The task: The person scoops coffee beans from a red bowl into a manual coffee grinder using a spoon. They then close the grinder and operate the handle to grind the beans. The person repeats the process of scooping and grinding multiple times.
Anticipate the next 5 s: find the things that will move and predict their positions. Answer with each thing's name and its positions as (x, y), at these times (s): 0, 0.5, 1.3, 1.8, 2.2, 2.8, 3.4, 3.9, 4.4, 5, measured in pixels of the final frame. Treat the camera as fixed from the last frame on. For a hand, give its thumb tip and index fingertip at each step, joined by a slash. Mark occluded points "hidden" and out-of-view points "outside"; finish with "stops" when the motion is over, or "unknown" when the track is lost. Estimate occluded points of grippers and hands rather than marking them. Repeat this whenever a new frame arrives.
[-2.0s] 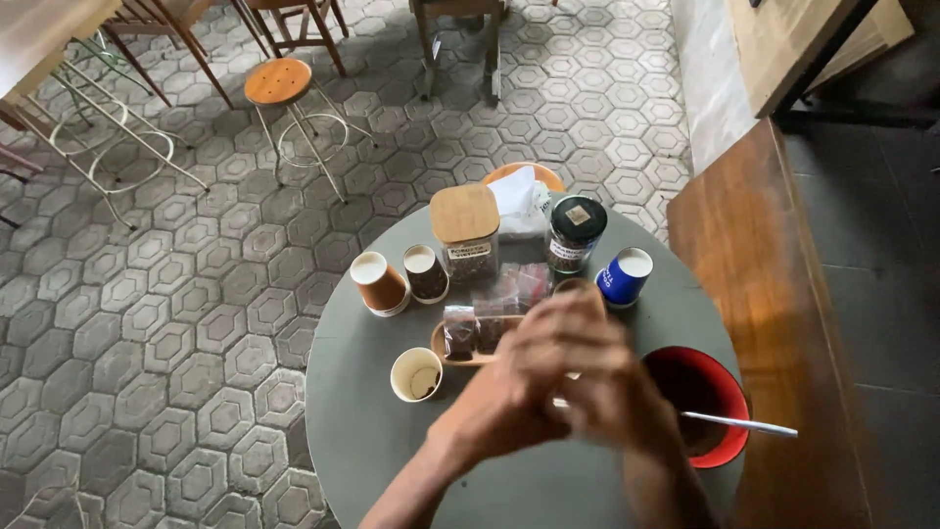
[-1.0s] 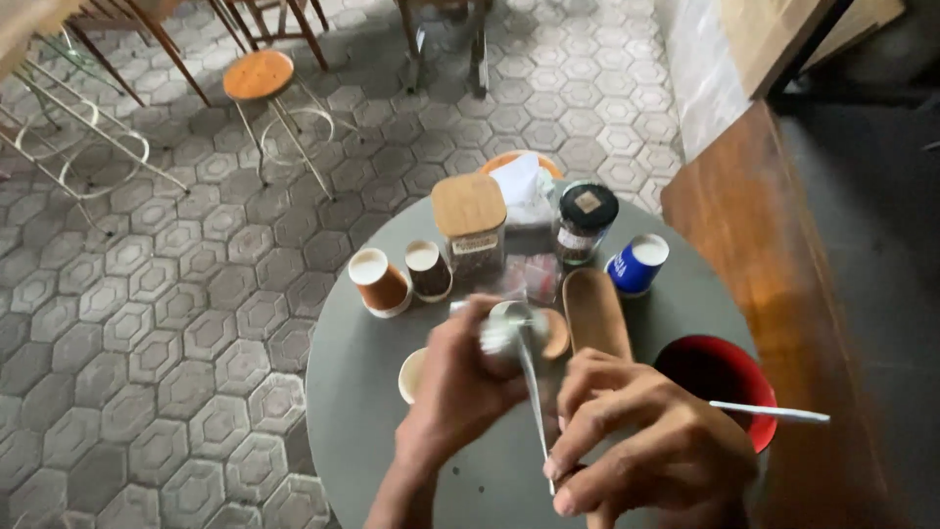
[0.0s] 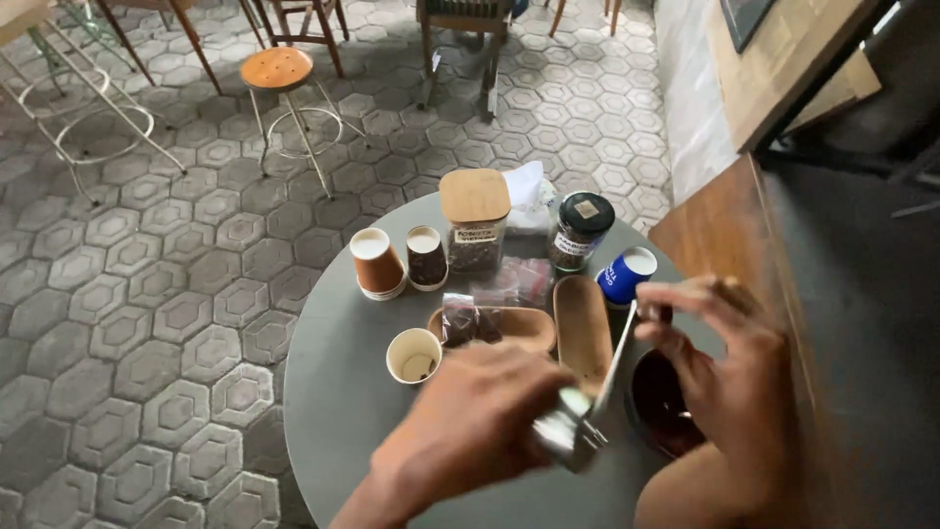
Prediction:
silver manual coffee grinder with crank handle: (568, 426) (579, 412) (530, 329) (584, 359) (564, 381) (569, 317) (492, 273) (585, 373) (529, 375) (538, 332)
left hand: (581, 436)/(574, 395) (544, 419)/(571, 363) (533, 374)/(542, 308) (577, 386)/(587, 330) (551, 392)/(547, 365) (559, 345)/(564, 311) (516, 299)/(483, 254) (565, 412)/(583, 349) (557, 392)/(586, 351) (521, 350)/(548, 295)
right hand: (635, 333)/(637, 300) (584, 350)/(578, 345) (609, 300)/(609, 290) (635, 275)/(638, 245) (583, 371)/(539, 360) (535, 398)/(534, 340) (591, 367)/(583, 330) (615, 263)/(615, 233) (547, 396)/(543, 358) (534, 451)/(530, 403)

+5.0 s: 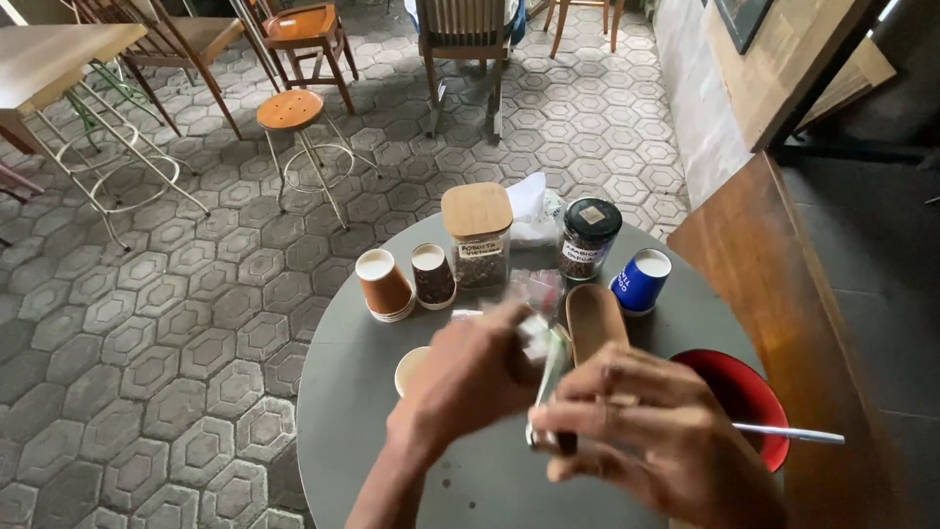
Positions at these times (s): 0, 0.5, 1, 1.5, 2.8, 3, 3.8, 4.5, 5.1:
silver manual coffee grinder with crank handle: (540, 347) (500, 291) (485, 296) (579, 381) (585, 412) (502, 318) (520, 291) (557, 359) (546, 361)
left hand: (527, 368)/(552, 309) (529, 320)/(512, 285) (523, 320)/(487, 283) (562, 429)/(582, 353) (573, 452)/(587, 388) (535, 360)/(509, 289) (552, 314)/(513, 270) (564, 411)/(550, 369) (553, 396)/(556, 358)
right hand: (540, 475)/(531, 422) (617, 384)/(584, 367) (609, 341)/(600, 317) (614, 289)/(623, 256) (592, 278)/(590, 248) (614, 356)/(612, 311) (558, 423)/(537, 390) (560, 420)/(542, 384) (548, 445)/(526, 421)

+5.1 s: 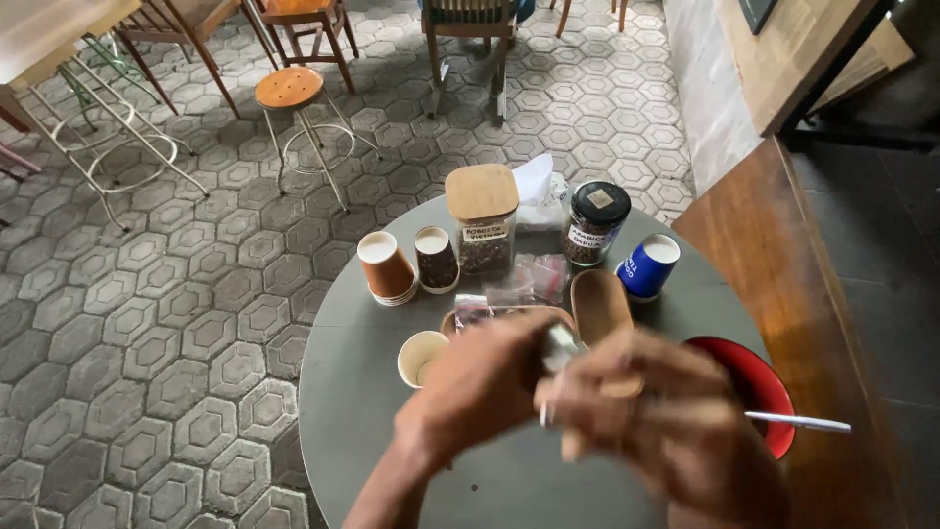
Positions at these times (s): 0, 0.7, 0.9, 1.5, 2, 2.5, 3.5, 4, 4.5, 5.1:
silver manual coffee grinder with crank handle: (560, 350) (618, 371) (507, 274) (529, 333) (595, 399) (588, 383) outside outside outside outside
left hand: (564, 385)/(567, 347) (584, 389)/(594, 361) (520, 317)/(501, 256) (543, 380)/(539, 290) (573, 424)/(598, 373) (563, 402)/(557, 384) outside/(560, 503) outside outside/(551, 525) outside
right hand: (563, 436)/(542, 413) (593, 244)/(587, 226) (605, 291)/(592, 250) (623, 272)/(625, 233) (601, 263)/(596, 235) (609, 343)/(555, 339) (507, 487)/(512, 475) outside (531, 448)/(511, 422) outside

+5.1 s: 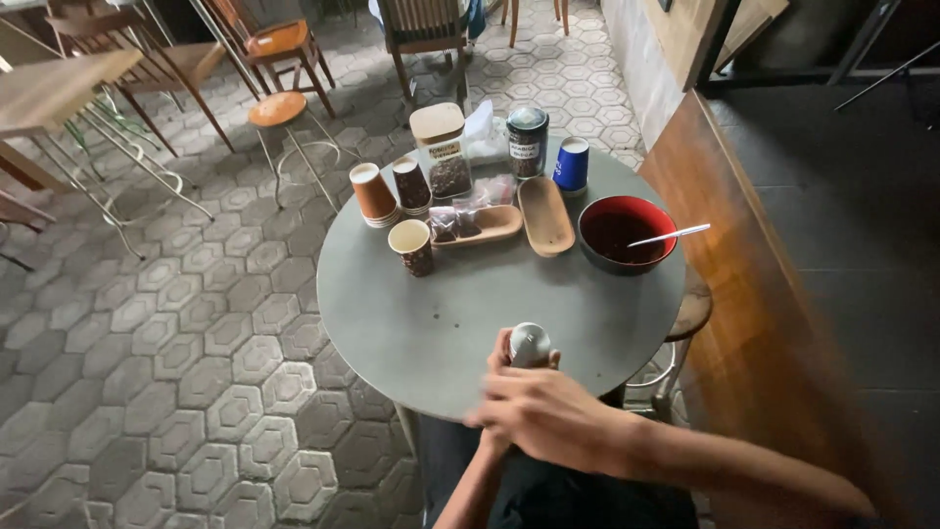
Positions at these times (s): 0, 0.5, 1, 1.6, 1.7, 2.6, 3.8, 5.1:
silver manual coffee grinder with crank handle: (529, 347) (527, 350) (540, 390) (534, 355) (547, 353) (536, 352) (493, 351) (563, 379)
left hand: (543, 352)/(517, 354) (558, 362)/(532, 347) (562, 369)/(531, 362) (566, 370)/(536, 358) (568, 374)/(539, 360) (575, 384)/(546, 360) (517, 373)/(498, 344) (588, 382)/(560, 355)
right hand: (498, 417)/(492, 418) (588, 329)/(581, 318) (471, 347)/(461, 339) (519, 454)/(506, 442) (489, 421)/(473, 401) (468, 428)/(470, 400) (572, 411)/(557, 404) (507, 320)/(496, 309)

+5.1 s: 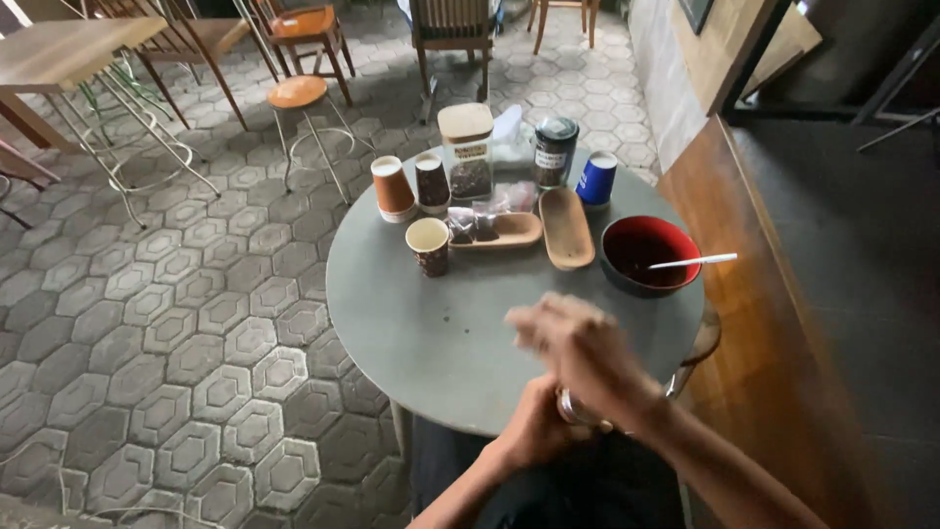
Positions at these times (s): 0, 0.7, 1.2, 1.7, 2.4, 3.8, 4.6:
silver manual coffee grinder with crank handle: (574, 407) (558, 408) (546, 409) (515, 342) (536, 366) (551, 390) (592, 425)
left hand: (598, 412)/(571, 380) (576, 418)/(569, 403) (548, 416)/(537, 407) (554, 362)/(529, 339) (562, 382)/(541, 356) (575, 410)/(554, 376) (591, 417)/(579, 404)
right hand: (523, 341)/(512, 328) (514, 422)/(494, 418) (520, 515)/(514, 485) (545, 440)/(538, 423) (506, 462)/(510, 442) (599, 330)/(594, 299) (582, 351)/(576, 324)

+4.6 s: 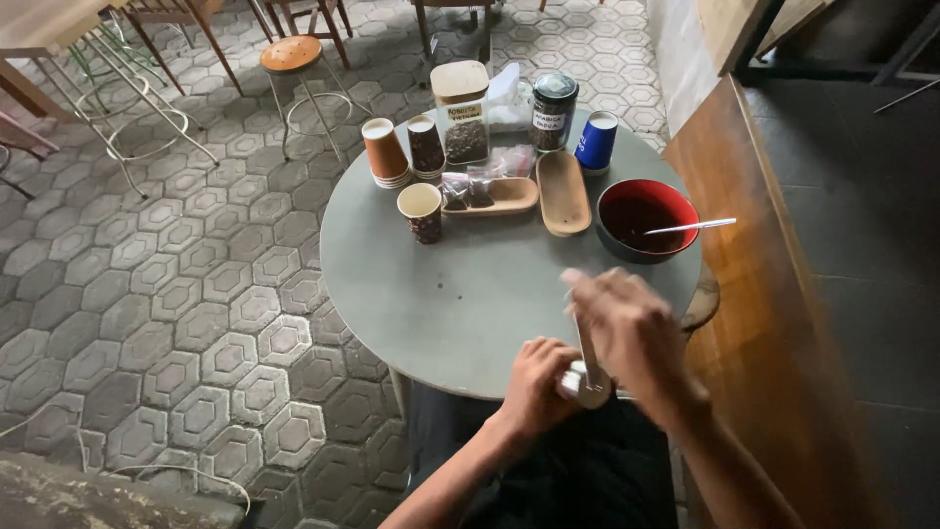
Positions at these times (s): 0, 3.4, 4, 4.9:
silver manual coffee grinder with crank handle: (583, 382) (516, 332) (514, 323) (572, 372)
left hand: (584, 375)/(572, 362) (549, 345)/(521, 320) (550, 343)/(522, 316) (576, 393)/(571, 352)

